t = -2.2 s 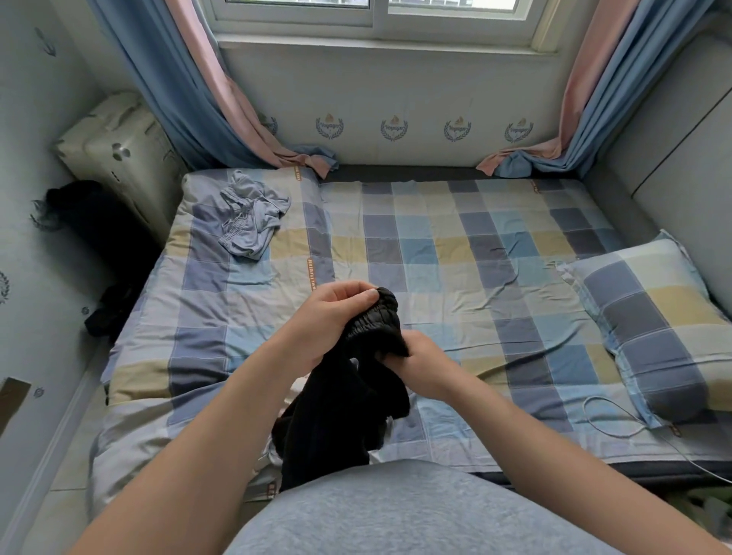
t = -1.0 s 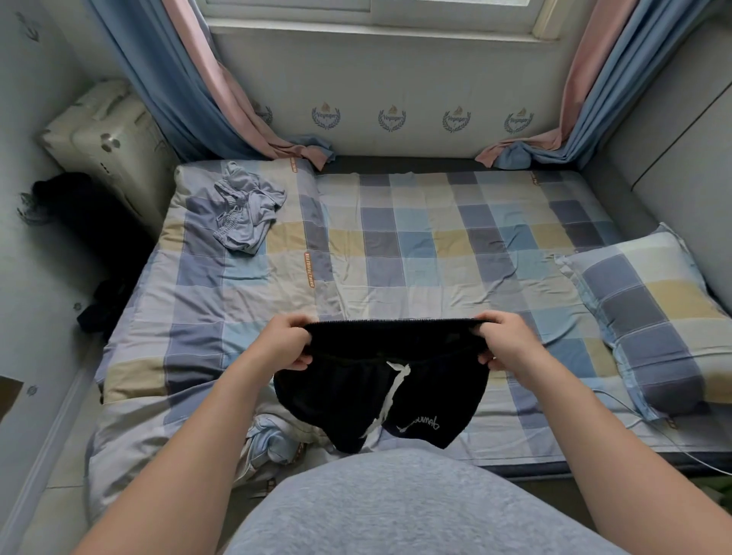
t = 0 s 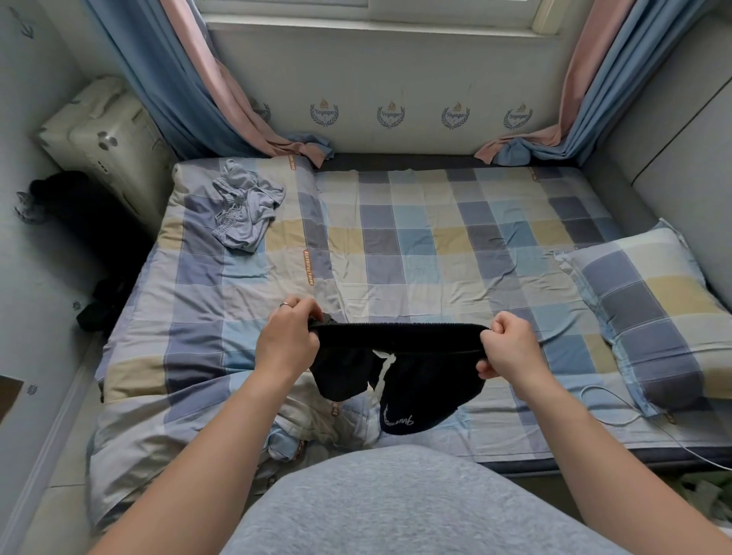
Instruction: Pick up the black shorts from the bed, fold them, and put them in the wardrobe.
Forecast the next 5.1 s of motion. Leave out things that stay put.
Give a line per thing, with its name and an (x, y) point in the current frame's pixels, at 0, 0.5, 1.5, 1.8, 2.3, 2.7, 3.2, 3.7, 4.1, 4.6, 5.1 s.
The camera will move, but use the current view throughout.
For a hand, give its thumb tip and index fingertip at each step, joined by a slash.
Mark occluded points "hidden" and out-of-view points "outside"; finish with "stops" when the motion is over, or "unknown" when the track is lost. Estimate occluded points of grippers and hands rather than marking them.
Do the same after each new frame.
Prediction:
black shorts: (400, 366) (392, 371) (389, 366) (404, 337) (421, 349) (476, 346) (507, 286) (445, 372) (445, 431) (448, 419) (444, 415)
left hand: (301, 332)/(317, 319) (312, 341)/(325, 327) (380, 309)/(390, 301) (412, 322)/(402, 297) (421, 311)/(423, 295) (449, 307)/(451, 300) (481, 287)/(487, 275) (429, 447)/(439, 434) (431, 531)/(439, 524) (431, 421)/(424, 415) (416, 406)/(390, 391)
right hand: (495, 341)/(498, 335) (481, 355)/(473, 334) (423, 304)/(423, 305) (424, 306)/(406, 304) (467, 320)/(447, 293) (491, 323)/(485, 314) (519, 297)/(527, 280) (480, 452)/(467, 434) (475, 527)/(472, 520) (461, 430)/(461, 428) (467, 406)/(484, 393)

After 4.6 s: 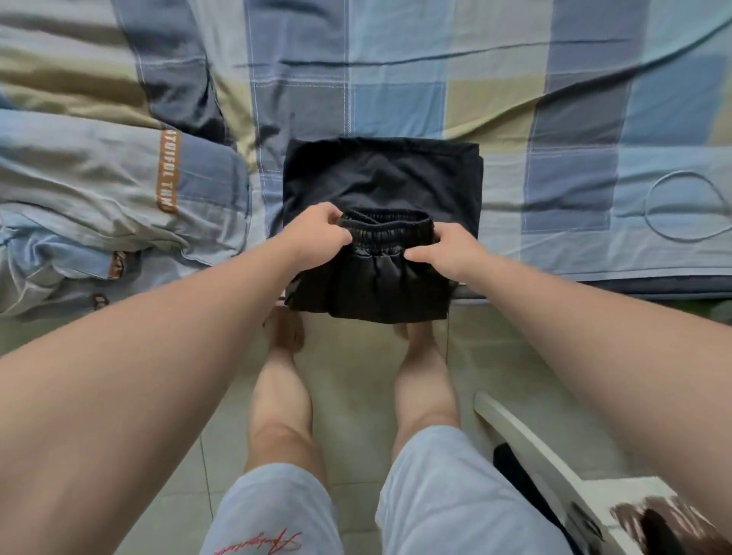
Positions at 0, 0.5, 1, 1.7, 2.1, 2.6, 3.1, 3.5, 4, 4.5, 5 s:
black shorts: (383, 229) (384, 219) (375, 237) (341, 367) outside hidden outside outside outside outside outside
left hand: (349, 232)/(343, 218) (329, 200)/(280, 169) (340, 240)/(319, 233) (247, 357)/(226, 329) outside unknown
right hand: (403, 251)/(406, 245) (431, 202)/(472, 178) (393, 235)/(416, 241) (412, 389)/(441, 374) outside unknown

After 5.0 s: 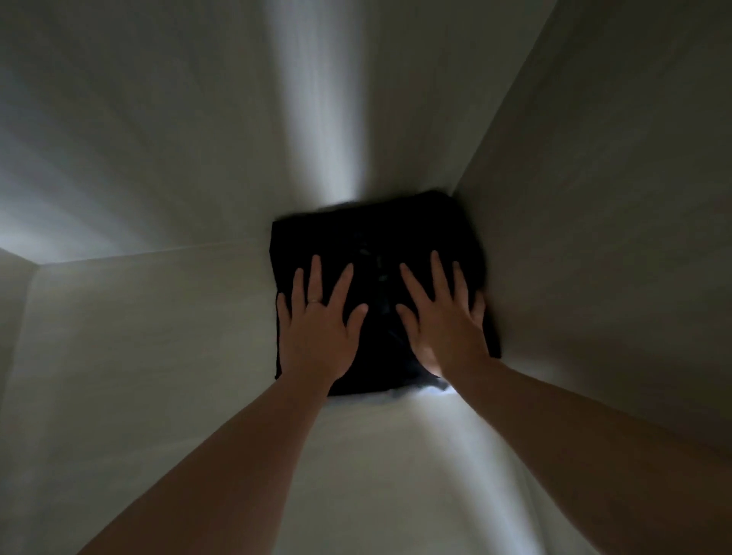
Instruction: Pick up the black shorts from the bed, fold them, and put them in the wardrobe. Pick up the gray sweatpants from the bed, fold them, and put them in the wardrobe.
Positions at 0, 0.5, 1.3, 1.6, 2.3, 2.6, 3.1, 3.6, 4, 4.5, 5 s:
left hand: (360, 303)/(347, 265) (364, 321)/(343, 278) outside outside unknown
right hand: (402, 308)/(405, 269) (403, 328)/(411, 286) outside outside unknown

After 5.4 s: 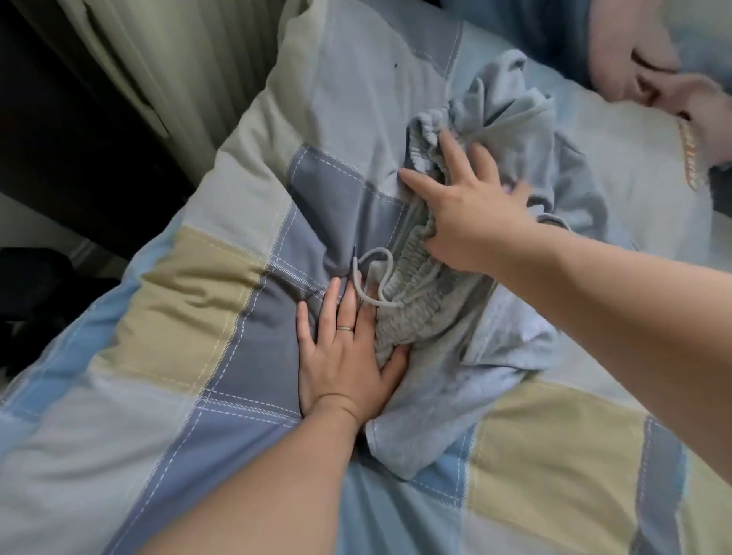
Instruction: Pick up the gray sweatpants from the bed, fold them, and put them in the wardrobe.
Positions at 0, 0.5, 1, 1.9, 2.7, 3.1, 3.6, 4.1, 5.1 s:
gray sweat shorts: (486, 275) (504, 324) outside outside outside outside hidden hidden hidden
left hand: (397, 339)/(359, 289) (397, 346)/(371, 305) outside outside outside outside unknown
right hand: (440, 232)/(401, 170) (506, 296)/(534, 302) outside outside outside outside unknown

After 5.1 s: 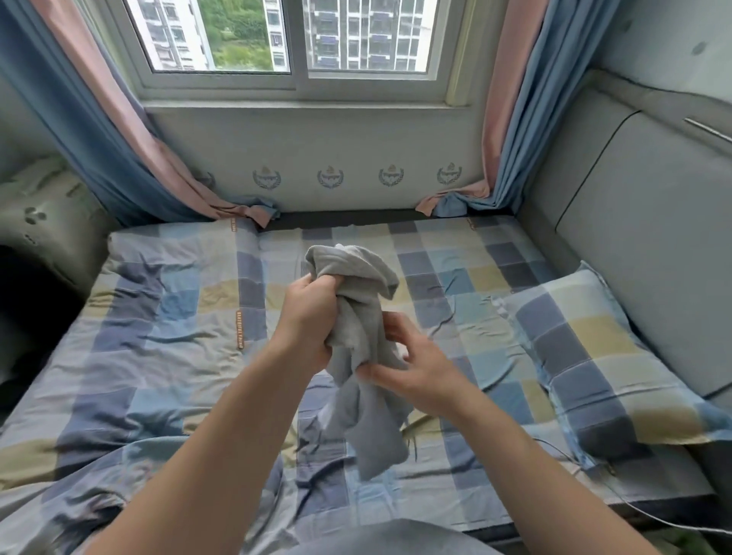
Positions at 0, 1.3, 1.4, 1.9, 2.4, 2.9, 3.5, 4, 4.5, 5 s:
gray sweat shorts: (360, 349) (447, 365) (436, 360) (363, 374) (382, 366) (425, 323) (394, 382) (360, 397) (414, 376) (392, 397)
left hand: (343, 279)/(355, 276) (421, 376)/(425, 381) (401, 363)/(411, 376) (358, 293)/(377, 300) (371, 301)/(373, 306) (405, 378)/(399, 358) (370, 321)/(383, 328) (355, 327)/(348, 322) (378, 393)/(360, 412) (376, 344)/(379, 342)
right hand: (355, 368)/(364, 323) (441, 278)/(431, 286) (449, 278)/(441, 281) (381, 384)/(381, 318) (387, 331)/(383, 329) (446, 283)/(426, 279) (445, 325)/(441, 327) (382, 335)/(393, 353) (421, 311)/(412, 317) (440, 398)/(436, 396)

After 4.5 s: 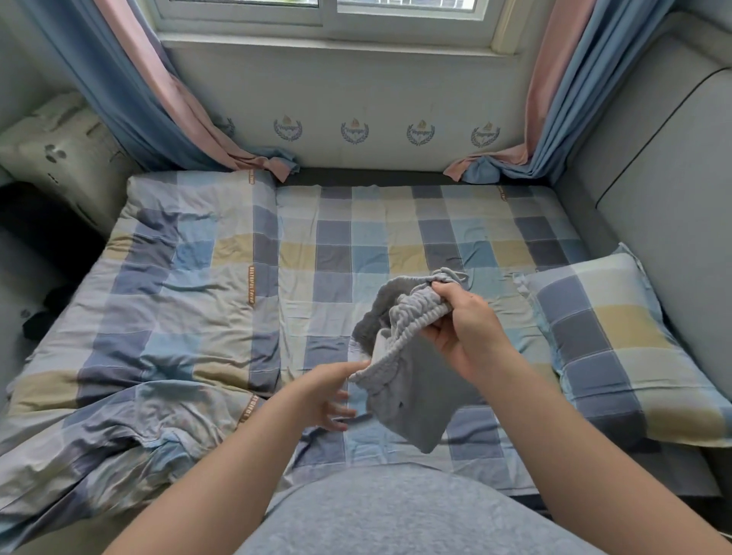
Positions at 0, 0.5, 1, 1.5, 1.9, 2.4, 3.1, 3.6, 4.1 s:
gray sweat shorts: (414, 355) (389, 372) (350, 395) (371, 370) (371, 378) (373, 411) (385, 374) (379, 338) (383, 366)
left hand: (376, 366)/(358, 381) (377, 317)/(381, 314) (361, 311)/(385, 309) (266, 320)/(284, 309) (250, 356)/(262, 352) (234, 375)/(246, 366) (287, 344)/(289, 348) (273, 293)/(281, 307) (367, 308)/(376, 298)
right hand: (430, 286)/(418, 292) (441, 378)/(436, 376) (376, 348)/(375, 349) (458, 351)/(441, 348) (492, 360)/(475, 353) (509, 367)/(491, 357) (486, 340)/(483, 337) (493, 294)/(500, 308) (408, 308)/(405, 304)

